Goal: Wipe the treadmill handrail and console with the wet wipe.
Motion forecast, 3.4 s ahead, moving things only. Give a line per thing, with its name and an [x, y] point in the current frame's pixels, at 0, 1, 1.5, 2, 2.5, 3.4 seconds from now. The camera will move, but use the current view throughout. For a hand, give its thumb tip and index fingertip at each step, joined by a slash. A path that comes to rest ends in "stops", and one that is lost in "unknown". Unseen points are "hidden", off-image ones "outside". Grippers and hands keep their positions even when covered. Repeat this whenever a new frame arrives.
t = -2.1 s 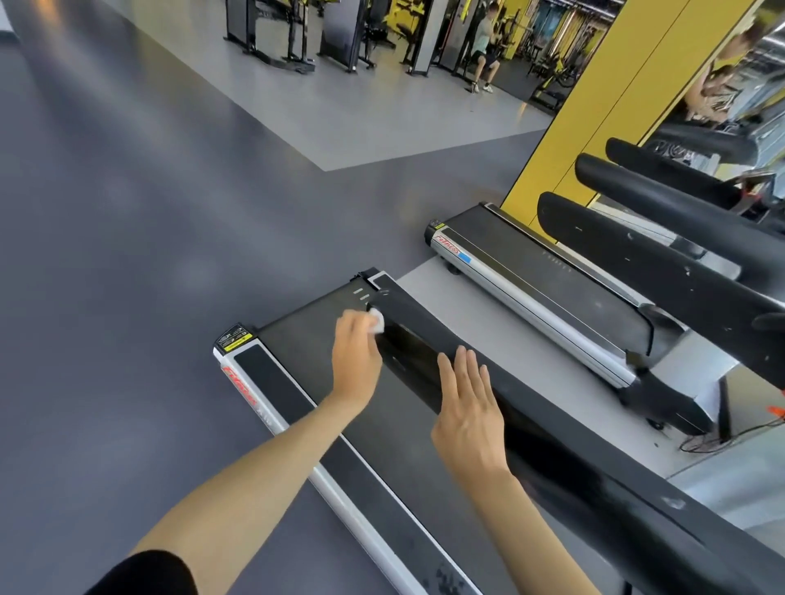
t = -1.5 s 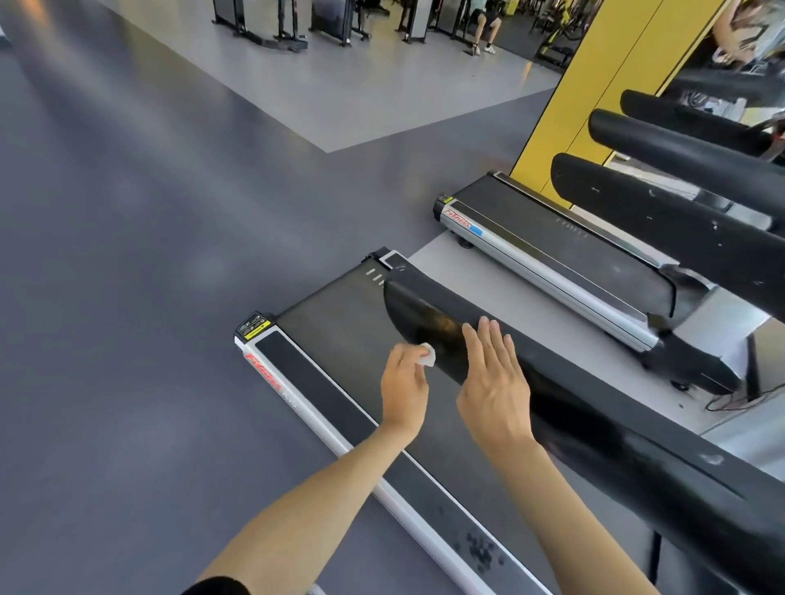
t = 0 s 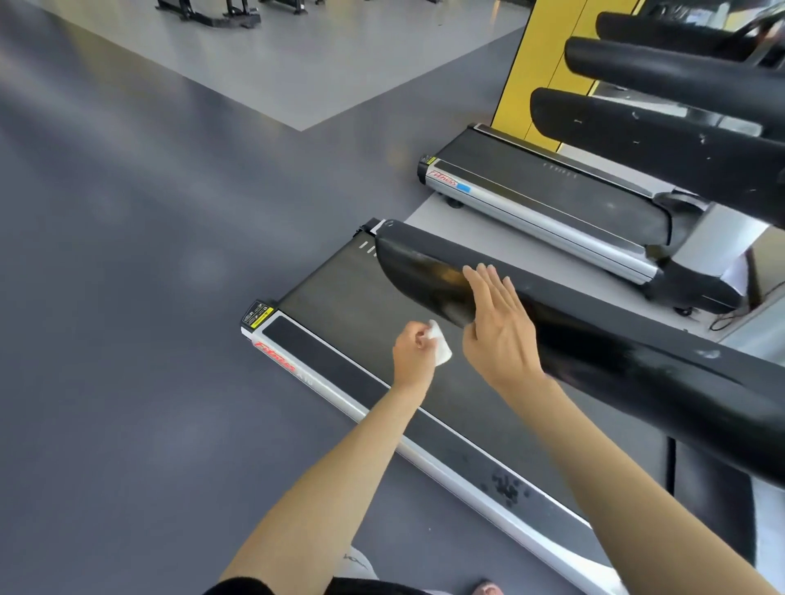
white wet wipe: [439, 345] [426, 294] [444, 294] [456, 313] [463, 323] [537, 369]
left hand: [430, 334]/[435, 334] [425, 295]/[433, 296] [440, 297]/[448, 299] [457, 321]/[462, 318] [461, 330]/[468, 328] [518, 369]/[537, 362]
right hand: [487, 325]/[474, 274] [536, 362]/[545, 311] [567, 361]/[580, 304] [602, 362]/[600, 306] [591, 377]/[594, 311] [632, 481]/[643, 414]

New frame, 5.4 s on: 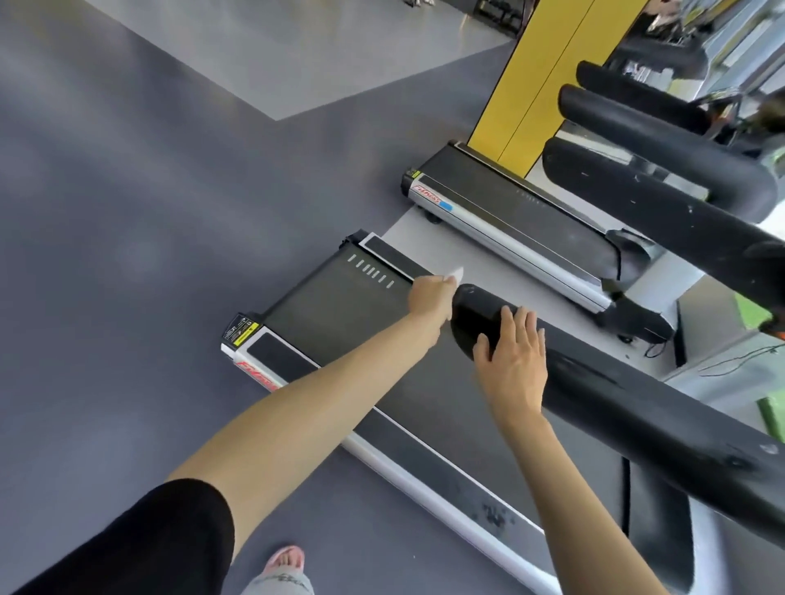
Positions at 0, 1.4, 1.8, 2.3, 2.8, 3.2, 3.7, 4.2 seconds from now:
white wet wipe: [455, 275] [446, 304] [444, 323] [475, 283] [463, 250] [460, 254] [489, 275] [517, 293]
left hand: [454, 278]/[452, 297] [460, 308]/[468, 305] [439, 330]/[453, 330] [468, 287]/[478, 278] [451, 259]/[458, 274] [443, 262]/[454, 275] [476, 278]/[480, 282] [501, 290]/[505, 305]
right hand: [487, 335]/[511, 306] [482, 352]/[498, 307] [474, 364]/[493, 315] [514, 343]/[521, 304] [528, 367]/[546, 322] [520, 390]/[535, 340] [522, 399]/[532, 349] [542, 369]/[552, 313]

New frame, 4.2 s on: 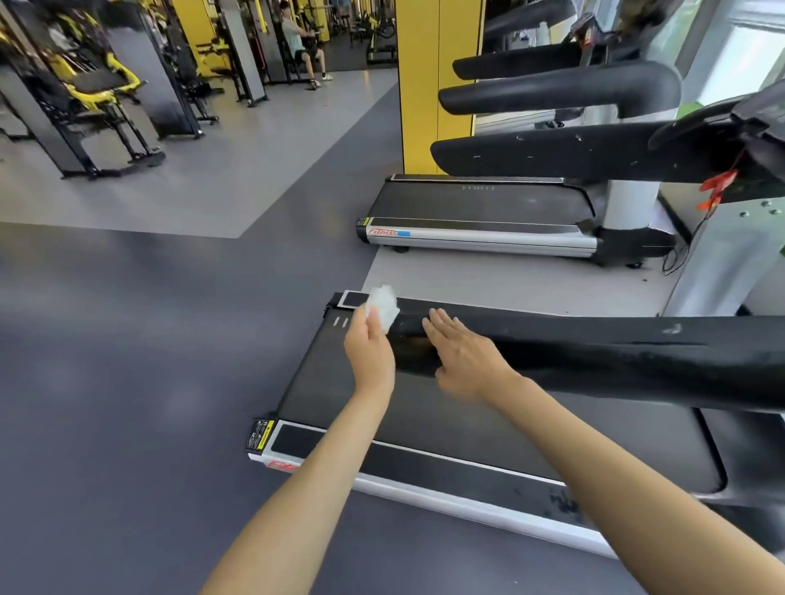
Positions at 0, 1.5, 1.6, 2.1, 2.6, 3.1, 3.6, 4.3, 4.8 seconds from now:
white wet wipe: [383, 305] [399, 310] [448, 315] [427, 306] [385, 293] [424, 282] [516, 302] [443, 279] [459, 279]
left hand: [366, 311]/[380, 320] [393, 318]/[401, 311] [446, 321]/[454, 314] [420, 315]/[429, 305] [375, 303]/[382, 304] [405, 287]/[416, 299] [500, 305]/[512, 319] [429, 286]/[437, 293] [445, 286]/[458, 297]
right hand: [438, 357]/[425, 306] [480, 357]/[475, 305] [477, 356]/[475, 304] [536, 375]/[530, 327] [537, 369]/[530, 327] [567, 365]/[563, 327] [575, 378]/[567, 330] [583, 378]/[568, 330] [582, 380]/[569, 328]

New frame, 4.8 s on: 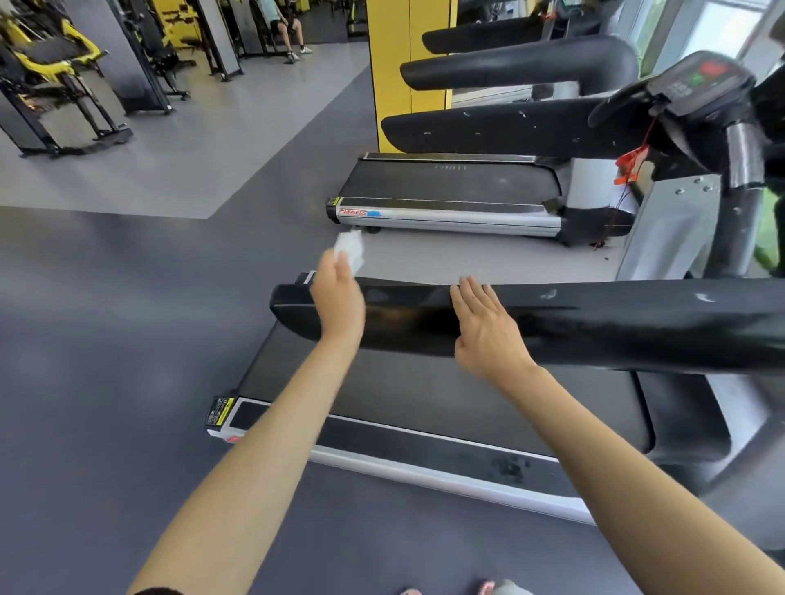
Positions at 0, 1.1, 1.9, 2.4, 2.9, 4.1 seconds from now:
white wet wipe: [350, 249] [479, 275] [387, 263] [513, 281] [562, 272] [630, 280]
left hand: [336, 256]/[350, 266] [467, 277]/[476, 283] [380, 275]/[382, 274] [498, 285]/[497, 282] [551, 277]/[553, 288] [615, 286]/[631, 297]
right hand: [474, 344]/[465, 296] [575, 333]/[581, 285] [577, 349]/[576, 300] [580, 346]/[577, 299] [581, 356]/[577, 305] [649, 352]/[638, 301]

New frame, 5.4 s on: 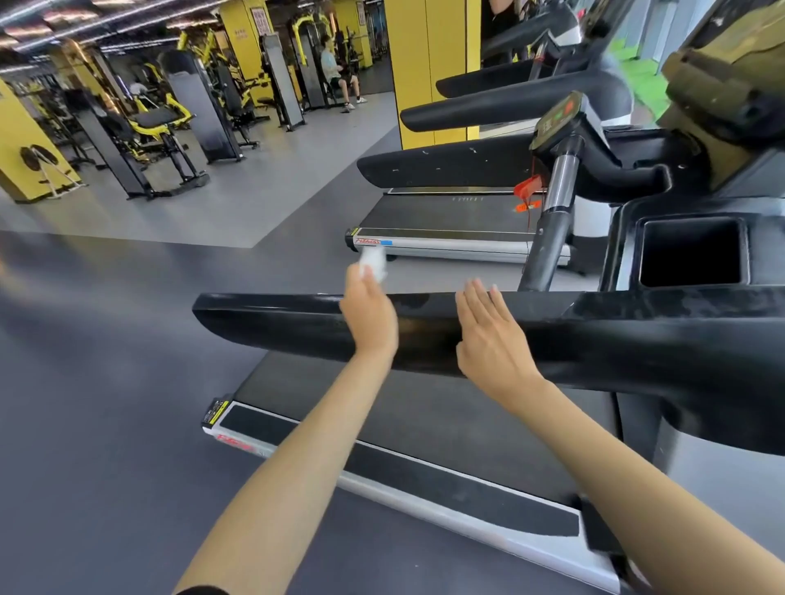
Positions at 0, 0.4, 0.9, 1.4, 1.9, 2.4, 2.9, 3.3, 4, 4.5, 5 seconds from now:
white wet wipe: [373, 261] [442, 297] [456, 288] [421, 277] [385, 272] [443, 276] [518, 294] [458, 281] [507, 292] [514, 299] [484, 282]
left hand: [360, 270]/[375, 279] [435, 305]/[444, 298] [448, 299]/[455, 294] [409, 289]/[415, 290] [373, 285]/[383, 289] [426, 289]/[438, 295] [502, 299]/[508, 300] [449, 295]/[450, 292] [502, 305]/[504, 306] [515, 310]/[506, 302] [479, 290]/[476, 294]
right hand: [475, 349]/[472, 306] [503, 345]/[502, 308] [514, 330]/[503, 307] [548, 341]/[537, 311] [556, 343]/[540, 314] [559, 350]/[541, 310] [565, 350]/[542, 317] [600, 333]/[578, 316] [601, 334]/[585, 332] [633, 336]/[613, 285] [636, 328]/[618, 276]

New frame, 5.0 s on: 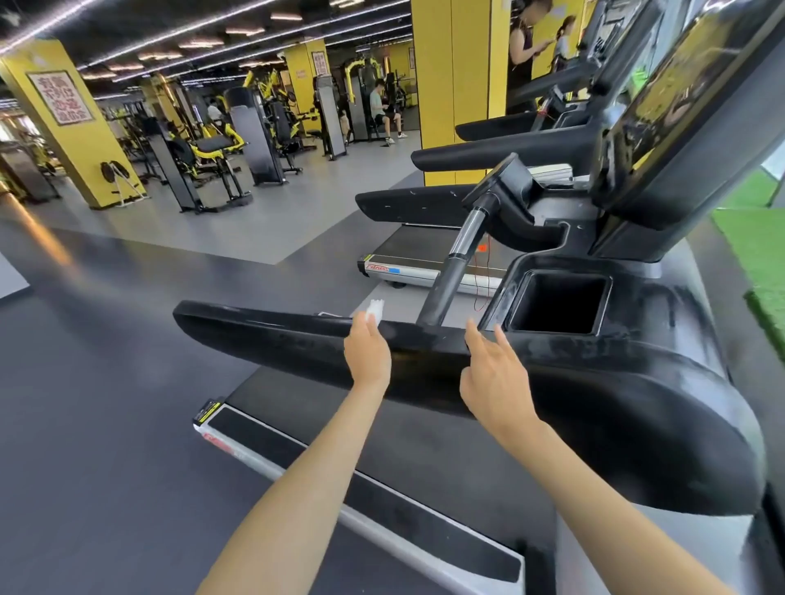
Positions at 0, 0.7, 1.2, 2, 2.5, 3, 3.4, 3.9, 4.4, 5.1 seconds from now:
white wet wipe: [375, 310] [442, 310] [438, 331] [222, 322] [132, 292] [115, 275] [162, 252] [220, 245] [270, 229] [332, 207]
left hand: [366, 316]/[371, 320] [428, 304]/[436, 308] [427, 318]/[435, 326] [204, 313]/[224, 309] [123, 288]/[142, 283] [107, 267]/[122, 267] [160, 251]/[168, 254] [222, 241]/[226, 241] [270, 226]/[275, 225] [335, 206]/[334, 207]
right hand: [479, 362]/[472, 316] [485, 361]/[476, 322] [485, 366]/[478, 327] [233, 343]/[241, 326] [143, 305]/[135, 296] [116, 270]/[119, 271] [163, 256]/[158, 255] [224, 244]/[221, 242] [276, 231]/[273, 229] [333, 211]/[327, 206]

